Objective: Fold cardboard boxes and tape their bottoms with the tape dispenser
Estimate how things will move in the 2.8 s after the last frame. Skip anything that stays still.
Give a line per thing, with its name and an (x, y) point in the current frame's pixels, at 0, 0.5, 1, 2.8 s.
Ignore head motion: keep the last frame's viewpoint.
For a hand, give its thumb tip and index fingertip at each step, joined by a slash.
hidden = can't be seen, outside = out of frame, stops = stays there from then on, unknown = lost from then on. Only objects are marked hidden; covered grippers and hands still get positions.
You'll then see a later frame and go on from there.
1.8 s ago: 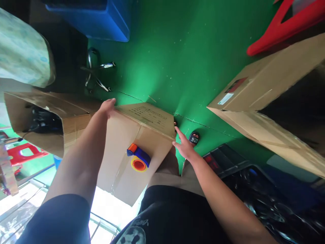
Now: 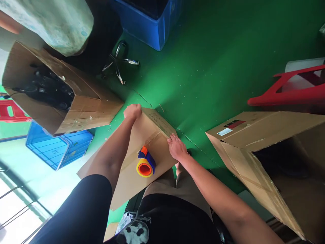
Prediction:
large brown cardboard box: (136, 153) (137, 152) hidden (119, 178)
right hand: (169, 139)/(170, 136) (150, 121)/(154, 119) (181, 148)/(182, 142) (183, 179)/(183, 170)

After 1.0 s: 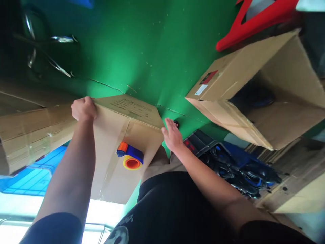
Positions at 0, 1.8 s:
right hand: (160, 128)/(161, 120) (170, 157)/(170, 147)

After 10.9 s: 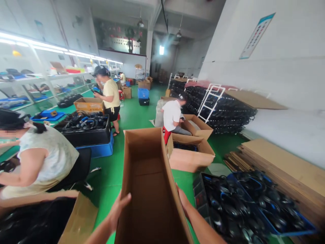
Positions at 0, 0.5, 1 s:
large brown cardboard box: (148, 190) (147, 173) (153, 135)
left hand: (128, 194)/(127, 188) (123, 179)/(125, 168) (135, 137)/(133, 133)

